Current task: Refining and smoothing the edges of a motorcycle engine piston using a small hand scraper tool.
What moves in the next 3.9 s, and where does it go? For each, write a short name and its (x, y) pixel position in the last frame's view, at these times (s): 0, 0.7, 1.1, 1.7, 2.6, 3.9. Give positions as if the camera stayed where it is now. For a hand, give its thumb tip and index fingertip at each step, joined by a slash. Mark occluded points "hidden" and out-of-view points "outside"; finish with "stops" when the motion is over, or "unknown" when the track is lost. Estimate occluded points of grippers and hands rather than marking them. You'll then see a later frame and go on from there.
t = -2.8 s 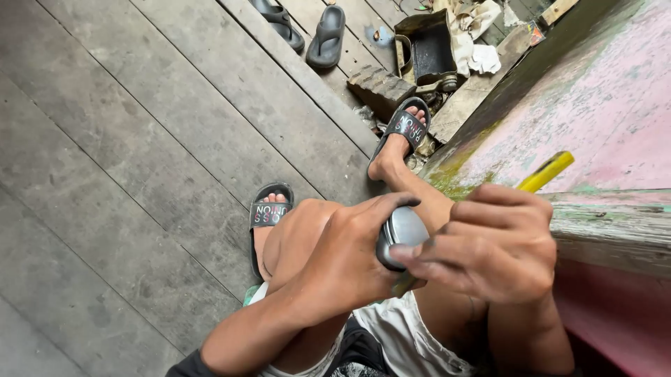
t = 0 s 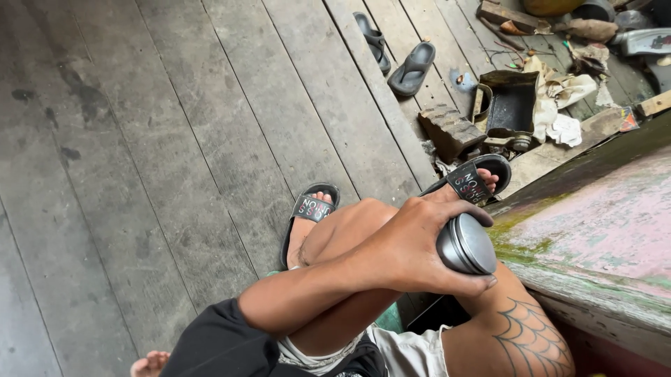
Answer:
silver engine piston: (467, 245) (470, 244) (479, 251) (510, 246) (482, 258) (485, 255)
yellow-handled scraper tool: hidden (581, 221) (568, 249) (629, 206) (569, 268) (562, 260)
left hand: (482, 282)/(486, 227) (479, 288)/(492, 240) (489, 300)/(499, 252) (517, 301)/(542, 257) (489, 301)/(504, 267) (488, 299)/(518, 259)
right hand: (562, 341)/(577, 320) (487, 222)/(508, 218) (495, 232)/(519, 230) (522, 208)/(568, 201) (492, 254)/(522, 260) (494, 247)/(522, 246)

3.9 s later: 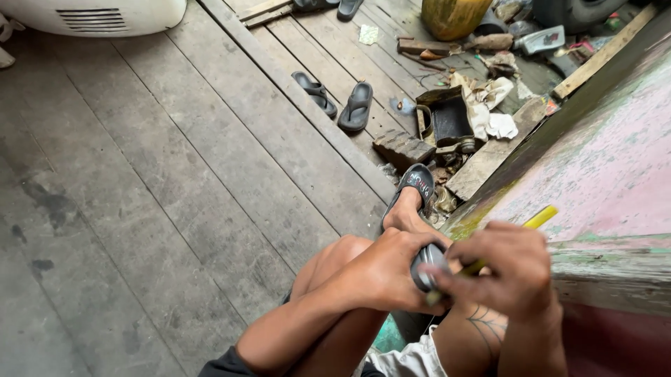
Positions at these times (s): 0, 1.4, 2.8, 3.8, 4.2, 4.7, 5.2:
silver engine piston: (429, 266) (428, 265) (411, 237) (446, 245) (466, 251) (455, 279) (457, 300)
yellow-handled scraper tool: (490, 256) (488, 248) (477, 217) (566, 233) (608, 241) (505, 286) (523, 309)
left hand: (439, 306)/(457, 263) (441, 298)/(441, 265) (437, 258)/(433, 217) unknown
right hand: (435, 257)/(455, 251) (432, 247)/(454, 242) (478, 186)/(475, 185) (564, 259)/(561, 240) (614, 269)/(596, 262) (505, 301)/(517, 267) (499, 303)/(516, 284)

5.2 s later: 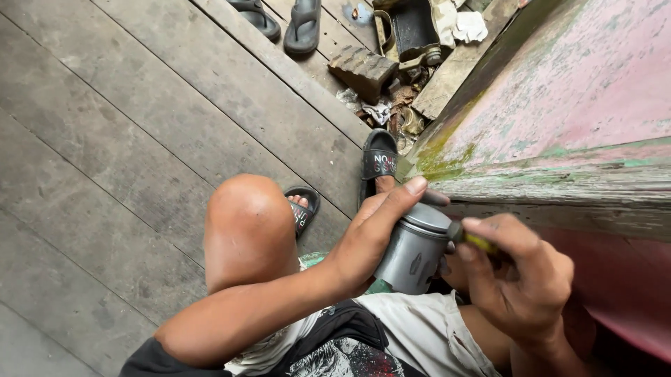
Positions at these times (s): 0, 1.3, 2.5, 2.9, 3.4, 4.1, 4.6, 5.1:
silver engine piston: (412, 249) (399, 224) (399, 233) (348, 172) (397, 230) (394, 229) (389, 228) (394, 240)
yellow-handled scraper tool: (484, 245) (457, 256) (451, 271) (473, 279) (436, 260) (426, 262) (481, 251) (454, 266)
left hand: (413, 184)/(445, 208) (423, 217)/(420, 196) (428, 252)/(415, 226) (388, 196)/(379, 147) (404, 199)/(427, 194) (391, 195)/(423, 192) (389, 201)/(422, 195) (391, 204)/(433, 207)
right hand: (460, 242)/(476, 220) (443, 260)/(446, 244) (421, 277)/(431, 285) (453, 291)/(451, 283) (433, 267)/(436, 251) (430, 264)/(434, 251) (460, 247)/(469, 235) (458, 274)/(459, 254)

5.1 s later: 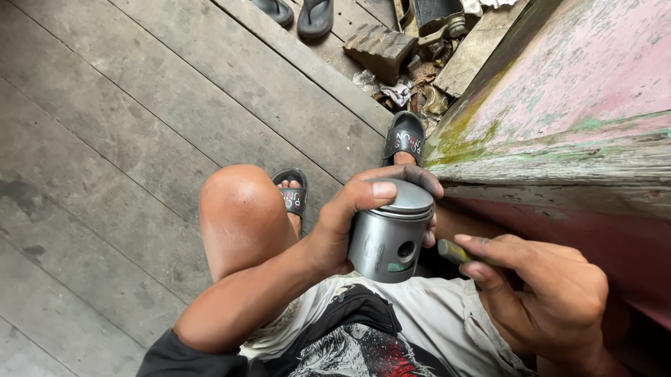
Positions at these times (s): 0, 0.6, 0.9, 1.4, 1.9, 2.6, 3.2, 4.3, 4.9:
silver engine piston: (391, 230) (394, 238) (404, 241) (381, 233) (384, 270) (402, 240) (424, 232) (395, 239) (379, 265)
yellow-handled scraper tool: (463, 256) (470, 284) (460, 281) (434, 262) (443, 300) (427, 263) hidden (444, 235) (428, 264)
left hand: (385, 193)/(436, 193) (385, 182)/(436, 189) (400, 200)/(439, 191) (396, 254)/(399, 198) (401, 291)/(403, 246) (430, 213)/(420, 221) (407, 310)/(434, 176) (394, 264)/(406, 203) (387, 283)/(397, 227)
right hand: (468, 264)/(468, 243) (473, 282)/(462, 286) (469, 280)/(459, 287) (437, 253)/(450, 294) (422, 257)/(427, 291) (441, 274)/(436, 254) (456, 244)/(449, 258) (458, 244)/(447, 226) (436, 275)/(434, 284)

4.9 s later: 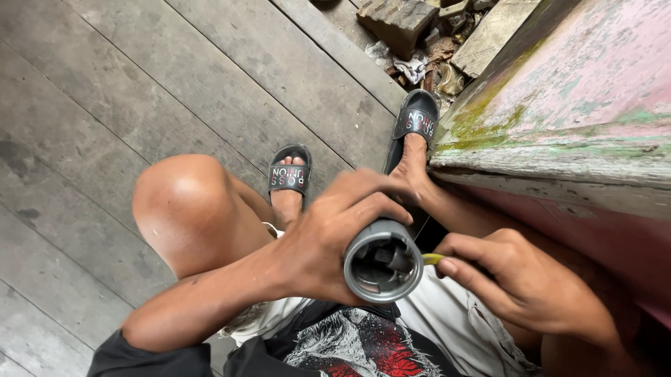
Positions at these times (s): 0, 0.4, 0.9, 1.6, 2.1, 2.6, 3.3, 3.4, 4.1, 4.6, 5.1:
silver engine piston: (383, 262) (320, 247) (339, 235) (414, 263) (417, 241) (416, 235) (408, 222) (414, 225) (411, 233) (414, 252) (418, 244)
yellow-handled scraper tool: (434, 259) (463, 257) (466, 254) (490, 255) (483, 257) (447, 247) (440, 250) (439, 251) (495, 224) (474, 222) (496, 197)
left hand: (390, 280)/(405, 221) (365, 278)/(363, 214) (348, 262)/(365, 218) (419, 275)/(436, 220) (421, 229)/(441, 207) (425, 224)/(446, 207) (422, 212)/(443, 195) (424, 216)/(446, 192) (431, 271)/(433, 206) (428, 295)/(435, 242) (432, 286)/(446, 187)
right hand: (443, 271)/(440, 280) (463, 274)/(464, 282) (459, 273)/(449, 256) (514, 279)/(489, 238) (470, 256)/(458, 245) (462, 277)/(442, 253) (440, 265)/(432, 247) (456, 267)/(444, 249) (493, 233)/(493, 212) (469, 233)/(468, 215) (480, 216)/(483, 196)

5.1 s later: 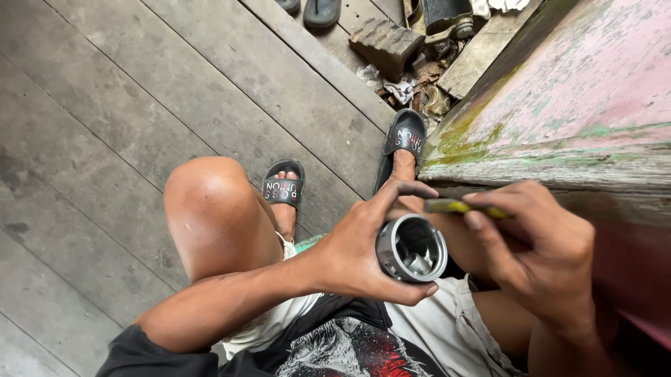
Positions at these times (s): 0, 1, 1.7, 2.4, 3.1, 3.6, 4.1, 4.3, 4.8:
silver engine piston: (411, 249) (403, 226) (403, 213) (404, 208) (407, 200) (403, 193) (409, 186) (417, 185) (412, 187)
yellow-handled scraper tool: (480, 209) (445, 259) (481, 233) (472, 231) (465, 235) (446, 233) (455, 228) (465, 215) (456, 210)
left hand: (424, 288)/(436, 199) (413, 212)/(427, 202) (405, 198)/(409, 182) (413, 190)/(424, 183) (412, 182)/(425, 171) (405, 175)/(414, 167) (407, 168)/(424, 170) (422, 169)/(430, 171) (414, 167)/(428, 174)
right hand: (467, 226)/(469, 208) (440, 261)/(438, 246) (465, 234)/(465, 220) (457, 241)/(459, 225) (455, 238)/(457, 226) (434, 242)/(436, 228) (442, 233)/(446, 221) (447, 224)/(449, 211) (442, 215)/(443, 206)

